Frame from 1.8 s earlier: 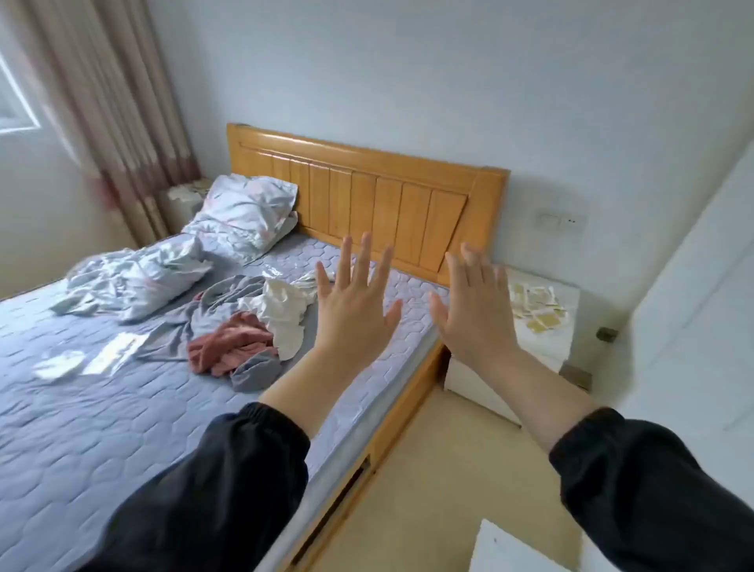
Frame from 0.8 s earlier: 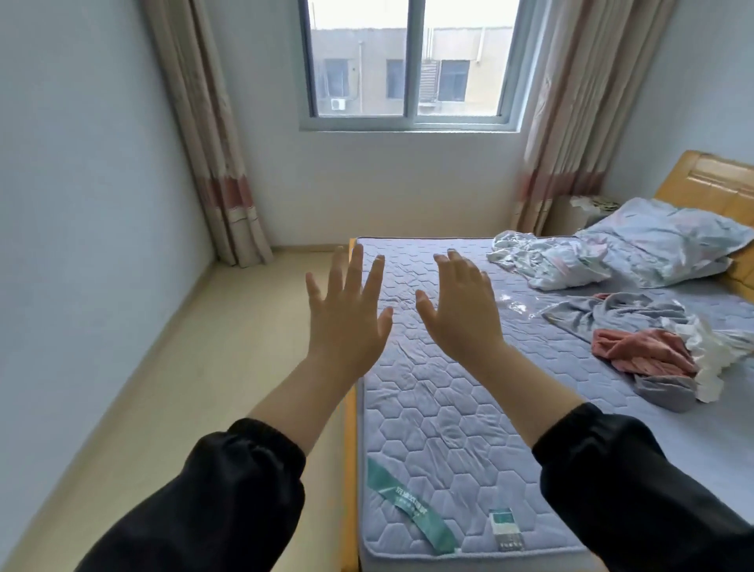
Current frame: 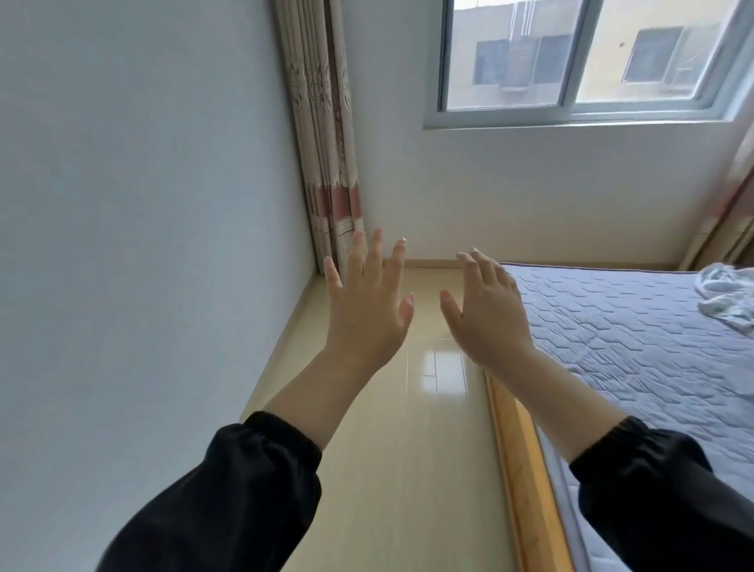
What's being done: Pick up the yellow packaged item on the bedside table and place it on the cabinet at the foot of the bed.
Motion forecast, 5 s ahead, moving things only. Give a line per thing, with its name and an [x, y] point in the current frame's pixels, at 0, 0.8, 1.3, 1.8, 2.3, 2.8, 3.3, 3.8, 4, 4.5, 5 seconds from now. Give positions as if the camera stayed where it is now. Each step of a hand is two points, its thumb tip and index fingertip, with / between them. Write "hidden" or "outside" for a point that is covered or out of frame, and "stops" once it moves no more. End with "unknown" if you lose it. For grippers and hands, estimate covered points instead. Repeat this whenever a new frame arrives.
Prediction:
left hand: [409, 294]/[397, 247] [385, 180]/[387, 157] [438, 148]/[439, 131] [475, 125]/[480, 111] [540, 125]/[549, 110] [615, 121]/[625, 106] [707, 125]/[724, 111] outside outside outside outside
right hand: [443, 291]/[462, 257] [400, 170]/[415, 163] [448, 150]/[459, 141] [482, 124]/[494, 122] [550, 125]/[563, 118] [624, 121]/[639, 113] [715, 124]/[735, 116] outside outside outside outside

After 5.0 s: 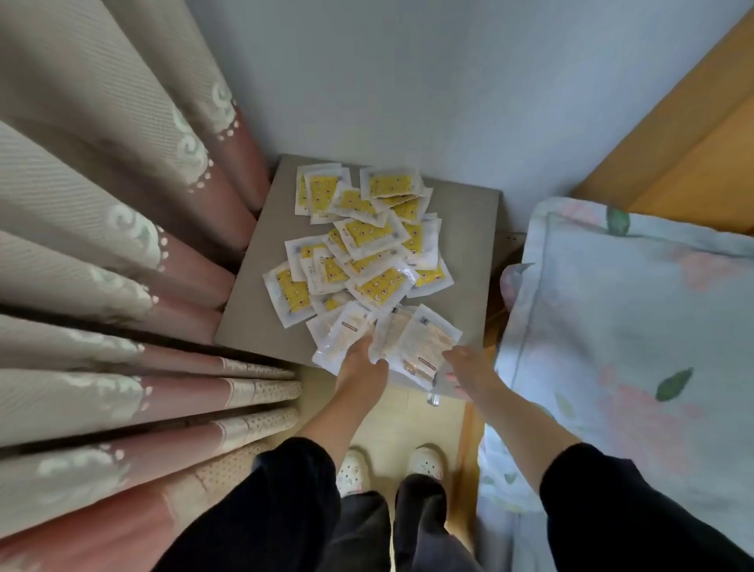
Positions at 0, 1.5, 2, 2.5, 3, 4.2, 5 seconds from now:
small stack of yellow packets: [422, 344] [440, 334] [450, 339] [417, 325] [388, 341] [303, 367] [319, 366]
loose bunch of yellow packets: [343, 335] [343, 335] [343, 335] [343, 335] [343, 335] [354, 349] [385, 350]
left hand: [376, 358]/[371, 329] [414, 344]/[422, 348] [415, 320]/[430, 327] [410, 329]/[399, 312] [381, 340]/[375, 326] [298, 363]/[296, 353] [314, 364]/[312, 354]
right hand: [445, 354]/[440, 350] [465, 333]/[458, 341] [463, 349]/[440, 343] [422, 340]/[420, 338] [401, 342]/[424, 350] [372, 331]/[348, 313] [398, 336]/[391, 327]

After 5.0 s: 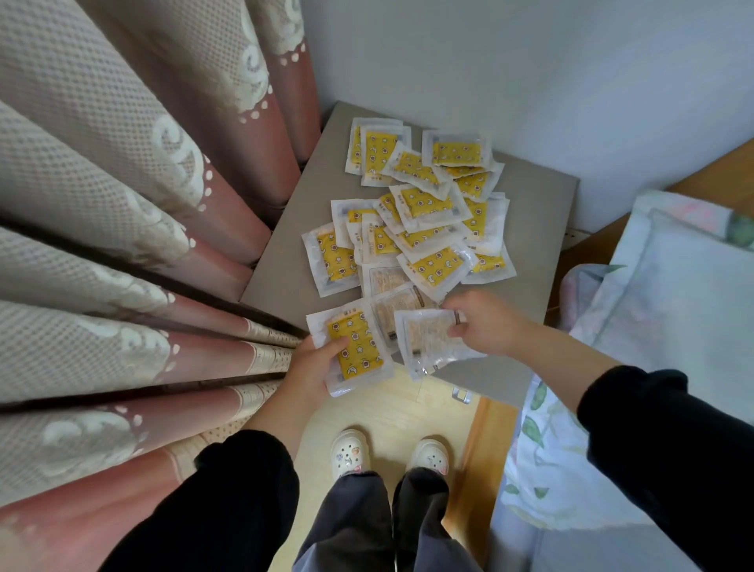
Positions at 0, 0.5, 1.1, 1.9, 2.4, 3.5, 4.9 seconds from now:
small stack of yellow packets: [352, 344] [366, 352] [369, 346] [370, 337] [324, 342] [365, 339] outside
loose bunch of yellow packets: [432, 340] [430, 349] [423, 334] [467, 316] [386, 321] [461, 307] outside
left hand: [350, 342]/[347, 330] [364, 350]/[360, 336] [368, 343]/[363, 330] [368, 334]/[365, 320] [323, 339]/[319, 327] [363, 335]/[359, 324] outside
right hand: [450, 326]/[441, 315] [481, 357]/[451, 332] [432, 376]/[429, 311] [475, 332]/[479, 328] [419, 343]/[399, 319] [466, 324]/[470, 310] outside

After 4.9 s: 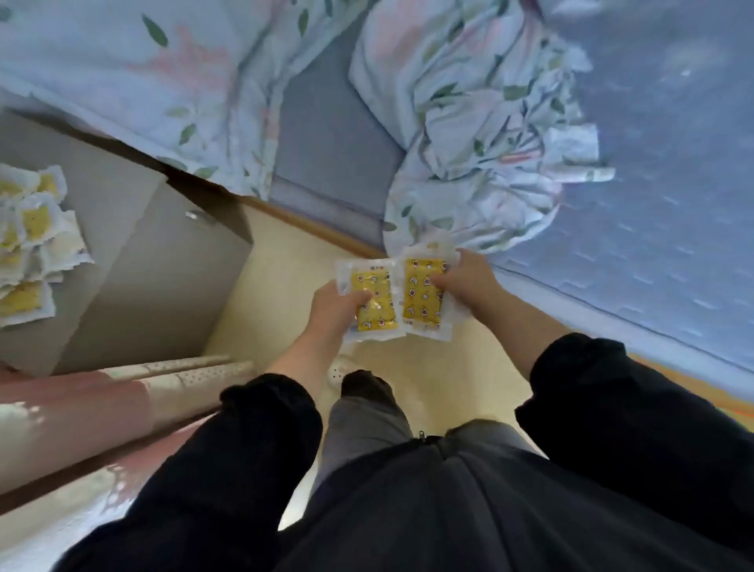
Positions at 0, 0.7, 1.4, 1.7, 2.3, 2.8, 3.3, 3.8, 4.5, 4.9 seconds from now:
small stack of yellow packets: [372, 300] outside outside outside outside outside outside outside outside outside
loose bunch of yellow packets: [425, 290] outside outside outside outside outside outside outside outside outside
left hand: [369, 296]/[366, 289] outside outside outside outside outside outside outside outside outside
right hand: [435, 280]/[432, 266] outside outside outside outside outside outside outside outside outside

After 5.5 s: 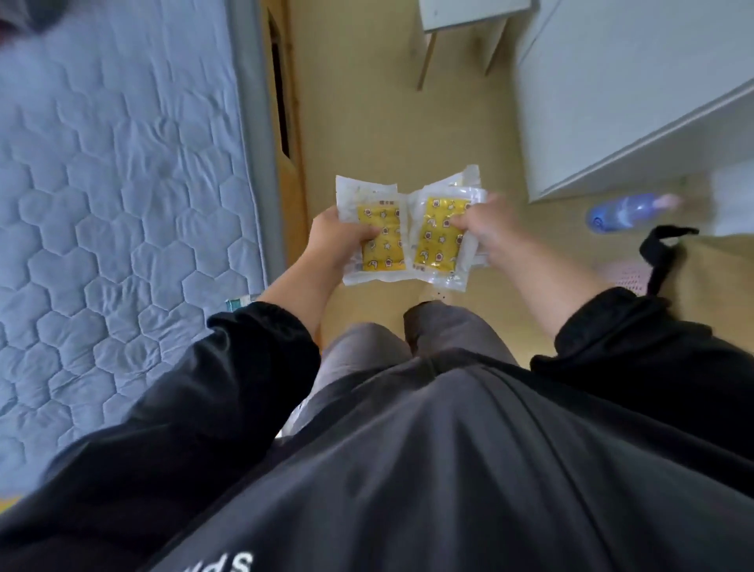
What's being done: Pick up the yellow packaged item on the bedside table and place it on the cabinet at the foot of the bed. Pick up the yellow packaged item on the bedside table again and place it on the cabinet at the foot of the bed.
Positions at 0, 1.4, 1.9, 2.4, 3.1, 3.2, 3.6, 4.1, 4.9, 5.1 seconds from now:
small stack of yellow packets: [377, 233] outside outside outside outside outside outside hidden hidden hidden
loose bunch of yellow packets: [442, 233] outside outside outside outside outside outside hidden hidden hidden
left hand: [380, 233]/[369, 216] outside outside outside outside outside outside unknown
right hand: [448, 219]/[456, 209] outside outside outside outside outside outside unknown

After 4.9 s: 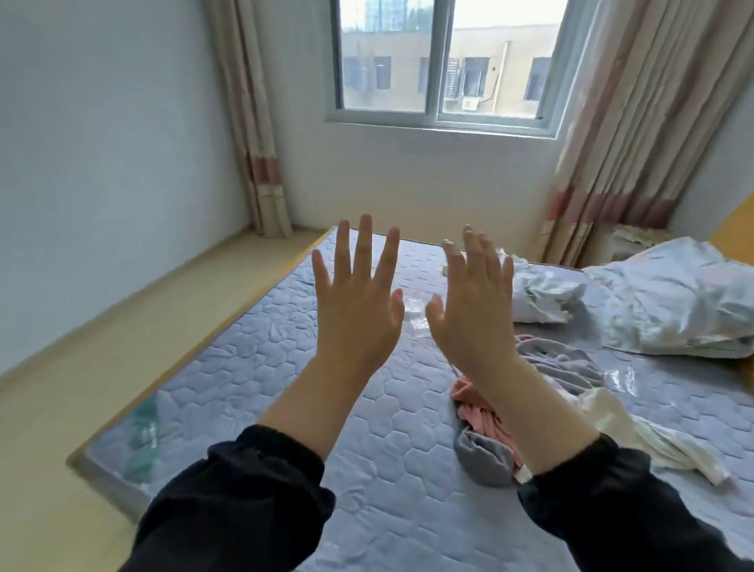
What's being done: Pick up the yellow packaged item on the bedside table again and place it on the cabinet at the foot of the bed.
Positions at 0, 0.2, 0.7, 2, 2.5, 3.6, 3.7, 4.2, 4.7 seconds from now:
left hand: [395, 290]/[388, 232] [273, 280]/[263, 224] [70, 207]/[55, 159] [37, 152]/[38, 129] [125, 139]/[126, 120] [279, 131]/[284, 121] [291, 129]/[296, 120] [344, 132]/[351, 125] [402, 131]/[411, 124]
right hand: [436, 300]/[446, 247] [320, 278]/[324, 228] [112, 204]/[114, 165] [59, 157]/[62, 136] [132, 135]/[139, 122] [285, 133]/[291, 126] [296, 132]/[302, 126] [344, 133]/[352, 130] [403, 134]/[411, 130]

